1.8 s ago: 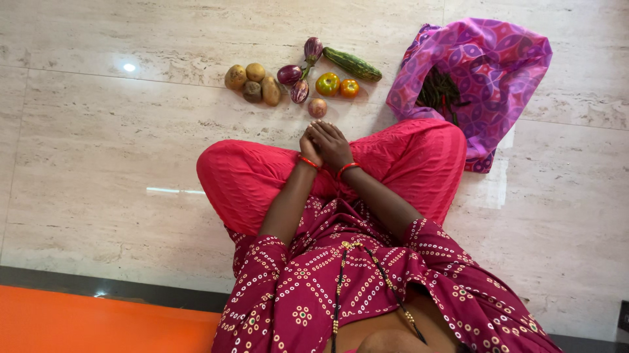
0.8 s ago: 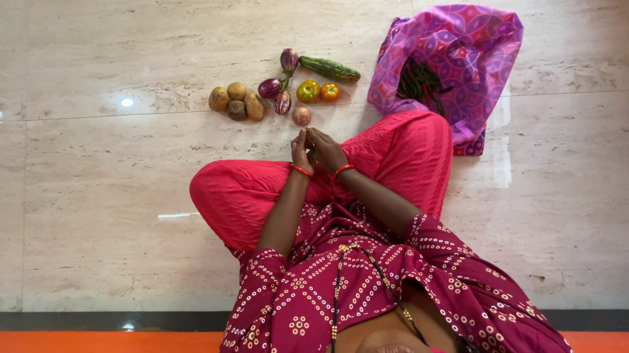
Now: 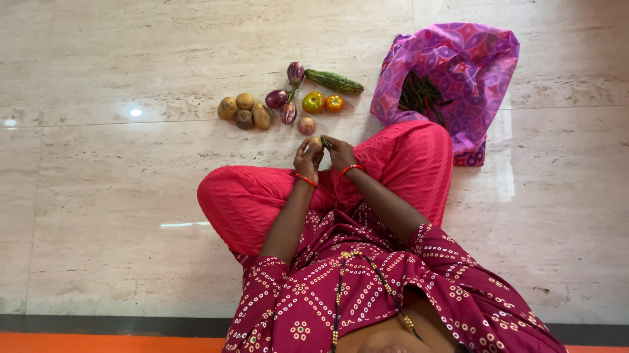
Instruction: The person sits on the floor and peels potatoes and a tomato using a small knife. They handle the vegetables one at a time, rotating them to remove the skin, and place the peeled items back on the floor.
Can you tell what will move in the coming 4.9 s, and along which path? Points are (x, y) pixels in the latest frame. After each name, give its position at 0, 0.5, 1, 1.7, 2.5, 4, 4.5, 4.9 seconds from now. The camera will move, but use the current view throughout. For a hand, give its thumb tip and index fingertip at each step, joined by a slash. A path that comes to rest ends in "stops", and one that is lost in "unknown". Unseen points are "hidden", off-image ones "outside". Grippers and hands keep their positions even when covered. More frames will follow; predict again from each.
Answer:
light brown potato: (314, 144) (316, 146) (329, 152) (403, 163) (459, 167) (328, 167) (331, 137) (346, 134)
small dark patterned scrap: (325, 143) (325, 142) (338, 144) (418, 166) (451, 152) hidden hidden hidden
left hand: (314, 144)/(309, 138) (313, 142)/(315, 138) (318, 141)/(336, 148) (395, 143)/(406, 160) (432, 169)/(451, 179) (321, 169)/(324, 161) (314, 162)/(304, 169) (317, 173)/(305, 175)
right hand: (328, 144)/(323, 133) (328, 153)/(321, 130) (332, 142)/(325, 136) (396, 169)/(408, 147) (480, 142)/(452, 152) (327, 168)/(325, 158) (333, 129)/(330, 124) (354, 125)/(349, 123)

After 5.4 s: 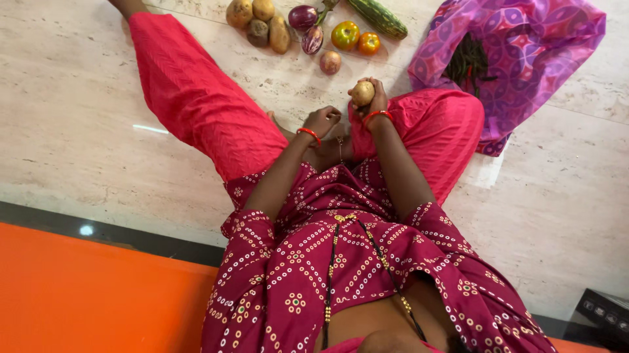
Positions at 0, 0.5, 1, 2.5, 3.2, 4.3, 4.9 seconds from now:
light brown potato: (363, 93) (333, 110) hidden hidden (310, 115) (319, 114) (307, 101)
left hand: (339, 118)/(338, 114) (326, 103)/(329, 103) (313, 98)/(329, 101) (309, 101)/(319, 98) (310, 94)/(313, 101) (307, 96)/(325, 107) (300, 91)/(318, 88)
right hand: (374, 77)/(364, 81) (343, 99)/(341, 94) (324, 118)/(320, 97) (317, 121)/(315, 103) (318, 123)/(315, 100) (326, 109)/(322, 96) (321, 120)/(313, 100)

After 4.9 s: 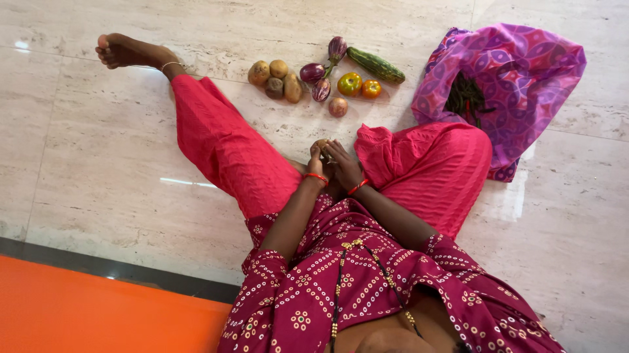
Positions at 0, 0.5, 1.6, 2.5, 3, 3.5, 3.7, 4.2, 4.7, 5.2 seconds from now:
left hand: (316, 140)/(331, 137) (325, 140)/(323, 141) (324, 138)/(321, 138) (328, 141)/(331, 138) (319, 137)/(325, 139) (320, 138)/(328, 140) (322, 138)/(326, 139) (322, 138)/(328, 136) (318, 139)/(316, 135) (330, 145)/(333, 140)
right hand: (335, 163)/(327, 146) (338, 154)/(337, 141) (339, 160)/(335, 142) (344, 158)/(338, 140) (343, 160)/(338, 140) (335, 163)/(329, 142) (342, 157)/(337, 138) (332, 166)/(327, 147) (338, 161)/(332, 143) (336, 163)/(337, 139)

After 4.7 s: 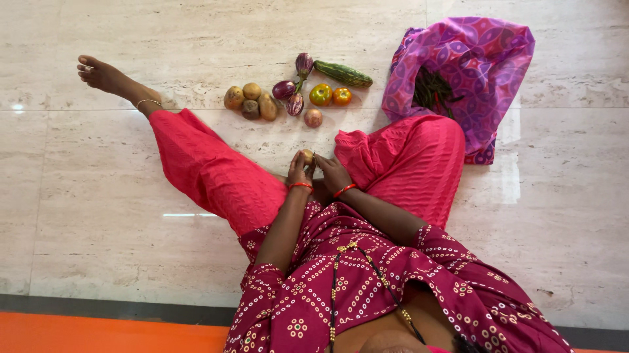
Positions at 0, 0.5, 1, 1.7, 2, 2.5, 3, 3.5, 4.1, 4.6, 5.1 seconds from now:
light brown potato: (307, 158) (316, 162) (311, 159) (310, 161) (309, 161) (281, 143) (263, 108) (259, 97) (270, 104) stops
small dark patterned scrap: (319, 155) (319, 156) (316, 158) (317, 157) (321, 157) (308, 165) (327, 168) (321, 171) hidden hidden hidden
left hand: (301, 151)/(300, 148) (314, 155)/(317, 150) (311, 155)/(311, 150) (315, 155)/(303, 151) (312, 158)/(308, 150) (275, 146)/(275, 144) (272, 117)/(260, 94) (279, 123)/(265, 102) (290, 156)/(273, 160) (108, 93)/(102, 99) (60, 93)/(70, 98)
right hand: (324, 169)/(316, 153) (322, 172)/(318, 149) (328, 170)/(318, 155) (326, 165)/(318, 151) (327, 164)/(318, 150) (316, 169)/(305, 157) (331, 174)/(323, 159) (325, 174)/(322, 165) (441, 103)/(439, 100) (405, 110)/(404, 108) (427, 57)/(429, 52)

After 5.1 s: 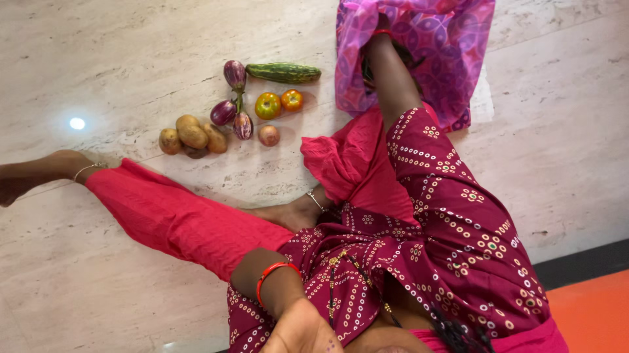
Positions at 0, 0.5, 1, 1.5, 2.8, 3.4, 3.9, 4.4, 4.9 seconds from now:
yellow-green tomato: hidden hidden (387, 48) (306, 148) (282, 164) (284, 166) (285, 167) (276, 165) (281, 164)
left hand: outside outside (326, 246)/(325, 261) (336, 193)/(335, 189) (271, 160)/(274, 158) (261, 165)/(280, 151) (265, 162)/(277, 154) (259, 159)/(272, 156) (261, 159)/(274, 152)
right hand: (360, 12)/(361, 5) (373, 34)/(379, 25) (395, 37)/(390, 45) (306, 141)/(304, 140) (297, 128)/(302, 132) (279, 173)/(269, 163) (289, 161)/(278, 154) (290, 175)/(274, 166) (289, 158)/(280, 149)

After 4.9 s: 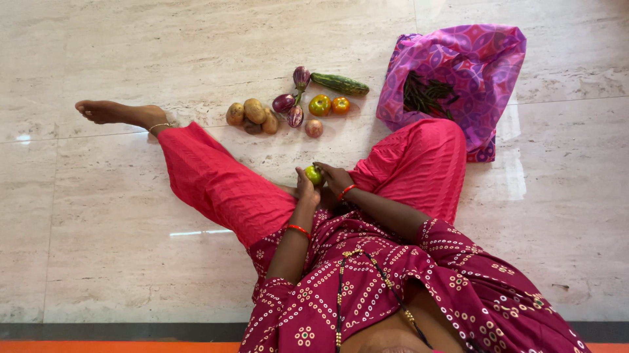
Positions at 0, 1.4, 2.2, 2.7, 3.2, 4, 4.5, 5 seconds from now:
left hand: (296, 165)/(308, 164) (304, 166)/(319, 164) (312, 169)/(314, 162) (311, 164)/(324, 165) (314, 166)/(310, 170) (316, 167)/(315, 161) (308, 163)/(324, 169) (312, 165)/(326, 167)
right hand: (321, 170)/(315, 161) (312, 183)/(302, 173) (314, 162)/(312, 160) (317, 165)/(318, 161) (321, 166)/(319, 160) (320, 165)/(315, 158) (318, 166)/(319, 164) (321, 162)/(323, 154)

